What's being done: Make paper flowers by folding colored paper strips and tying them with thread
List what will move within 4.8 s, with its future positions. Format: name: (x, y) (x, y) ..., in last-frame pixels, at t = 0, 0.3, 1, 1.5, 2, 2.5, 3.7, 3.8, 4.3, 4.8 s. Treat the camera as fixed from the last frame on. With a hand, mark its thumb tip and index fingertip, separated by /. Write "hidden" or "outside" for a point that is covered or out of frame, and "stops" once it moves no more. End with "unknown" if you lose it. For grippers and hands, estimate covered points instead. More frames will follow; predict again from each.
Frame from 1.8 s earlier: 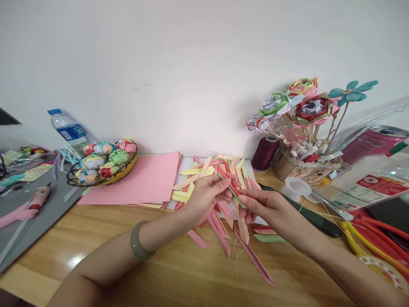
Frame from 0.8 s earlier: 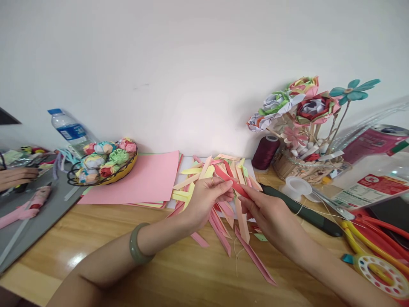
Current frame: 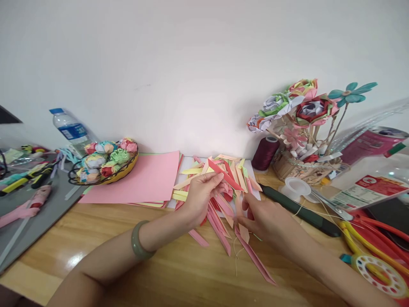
stack of folded paper strips: (225, 176) (224, 177) (228, 183) (238, 194) (239, 193) (239, 194) (248, 208) (244, 199) (240, 188) (235, 186)
folded pink paper strip: (256, 258) (256, 258) (270, 201) (254, 192) (247, 190) (247, 195) hidden hidden hidden hidden
left hand: (225, 174)/(227, 180) (224, 174)/(225, 179) (231, 179)/(232, 183) (242, 190)/(241, 201) (242, 191)/(239, 199) (241, 189)/(243, 192) (249, 201)/(247, 197) (247, 197)/(243, 194) (240, 187)/(236, 183) (235, 184)/(233, 188)
right hand: (239, 213)/(244, 213) (243, 217)/(247, 222) (266, 206)/(282, 216) (246, 199)/(257, 209) (243, 200)/(249, 207) (243, 192)/(242, 195) (244, 202)/(240, 203) (242, 202)/(239, 204) (244, 200)/(244, 205) (243, 188)/(243, 204)

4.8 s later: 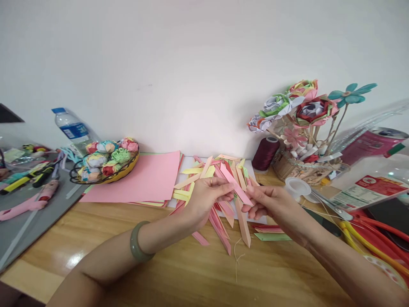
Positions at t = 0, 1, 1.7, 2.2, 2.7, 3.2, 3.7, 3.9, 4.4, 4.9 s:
stack of folded paper strips: (236, 185) (231, 177) (248, 200) (248, 200) (247, 200) (238, 186) (234, 186) stops
folded peach paper strip: (243, 223) (246, 225) (251, 202) hidden hidden hidden hidden hidden hidden hidden
left hand: (236, 184)/(234, 187) (232, 178)/(228, 179) (251, 200)/(241, 196) (250, 199)/(237, 199) (242, 186)/(237, 194) (233, 177)/(231, 183) (239, 182)/(232, 189) (238, 180)/(233, 187) (236, 180)/(231, 187) (237, 183)/(235, 189)
right hand: (244, 188)/(244, 203) (248, 220)/(253, 232) (247, 203)/(252, 210) (245, 202)/(243, 206) (244, 202)/(240, 207) (244, 196)/(250, 211) (255, 208)/(233, 182) (260, 212)/(235, 185) (251, 201)/(234, 182) (256, 203)/(236, 182)

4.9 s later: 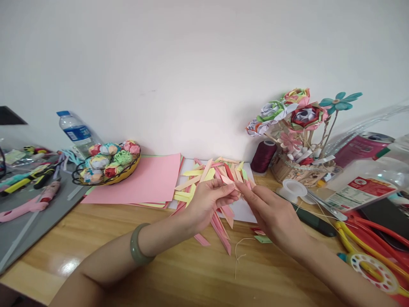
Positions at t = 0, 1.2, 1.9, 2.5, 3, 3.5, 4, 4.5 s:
stack of folded paper strips: (231, 185) (297, 279) (314, 283) (325, 292) stops
stack of folded paper strips: (261, 235) (261, 235) (289, 240) (279, 234) (279, 221) (272, 208) (269, 207) (262, 210)
folded red paper strip: hidden hidden hidden hidden hidden (261, 195) (270, 197) (278, 193)
left hand: (236, 184)/(234, 189) (287, 269)/(289, 266) (275, 247)/(270, 232) (259, 230)/(261, 223) (257, 213)/(262, 208) (268, 201)/(260, 198) (271, 205)/(260, 194) (262, 203)/(260, 207)
right hand: (254, 203)/(235, 183) (303, 294)/(293, 276) (323, 296)/(323, 300) (324, 282)/(326, 272) (272, 218)/(260, 222) (269, 208)/(260, 210) (272, 207)/(267, 209) (284, 205)/(280, 202)

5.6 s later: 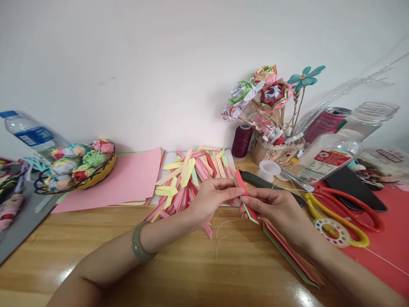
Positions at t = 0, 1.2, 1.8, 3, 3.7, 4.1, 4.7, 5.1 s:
stack of folded paper strips: (247, 199) (233, 182) (234, 186) (241, 191) (238, 194) (238, 193) (243, 195) (246, 198)
folded pink paper strip: hidden (255, 208) (253, 181) (242, 190) hidden hidden hidden hidden
folded peach paper strip: hidden (246, 211) (246, 211) (246, 211) (248, 189) (239, 182) hidden hidden
left hand: (246, 190)/(243, 191) (235, 180)/(233, 179) (238, 184)/(236, 185) (244, 190)/(237, 189) (244, 192)/(238, 193) (241, 189)/(234, 191) (244, 189)/(239, 184) (245, 192)/(241, 185)
right hand: (240, 197)/(234, 200) (250, 199)/(257, 206) (253, 186)/(259, 202) (244, 196)/(245, 208) (252, 193)/(257, 198) (241, 194)/(239, 195) (246, 192)/(242, 185) (246, 194)/(239, 189)

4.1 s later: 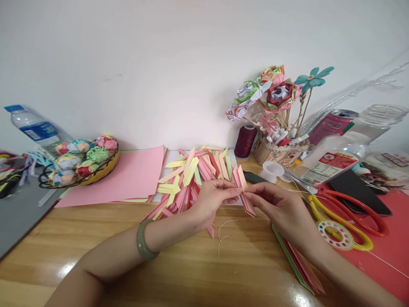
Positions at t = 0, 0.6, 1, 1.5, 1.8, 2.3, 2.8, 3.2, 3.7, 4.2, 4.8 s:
stack of folded paper strips: (244, 192) (250, 194) (253, 197) (252, 198) (241, 189) (267, 202) (262, 208) stops
folded green paper strip: hidden hidden hidden hidden hidden (228, 167) (228, 167) (232, 170) (221, 170) (204, 155) (194, 147)
left hand: (245, 189)/(238, 190) (249, 189)/(243, 183) (250, 192)/(245, 185) (247, 187)/(245, 185) (241, 183)/(236, 181) (214, 156)/(216, 156) (217, 159)/(217, 159) (216, 159)/(218, 160) (228, 175)/(226, 170) (208, 149)/(214, 152) (196, 137)/(197, 134)
right hand: (245, 194)/(243, 195) (250, 192)/(246, 185) (250, 194)/(243, 188) (251, 195)/(240, 198) (261, 205)/(241, 186) (282, 217)/(272, 207) (236, 168)/(237, 170) (234, 161)/(236, 161) (224, 163)/(225, 171) (223, 184)/(218, 185) (213, 163)/(220, 165)

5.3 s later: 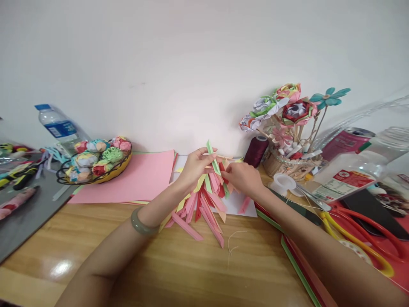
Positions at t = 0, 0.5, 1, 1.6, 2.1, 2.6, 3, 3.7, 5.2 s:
folded green paper strip: (213, 159) (218, 164) (233, 178) (233, 177) (231, 171) (232, 170) (229, 171) (225, 163) (233, 170)
folded red paper strip: (223, 171) (232, 163) (235, 175) hidden hidden hidden hidden hidden hidden
folded pink paper strip: (245, 204) (245, 204) (245, 204) (245, 204) (245, 204) (245, 204) (245, 204) hidden (236, 170)
left hand: (219, 154)/(219, 150) (225, 159)/(224, 154) (236, 173)/(232, 167) (239, 174)/(235, 175) (236, 173)/(232, 177) (236, 171)/(236, 175) (226, 162)/(226, 160) (228, 167)/(227, 167) (234, 171)/(235, 171)
right hand: (224, 172)/(228, 175) (227, 165)/(231, 173) (233, 178)/(235, 186) (234, 180)/(234, 188) (233, 185)/(232, 186) (231, 186)/(235, 191) (229, 187)/(235, 196) unknown

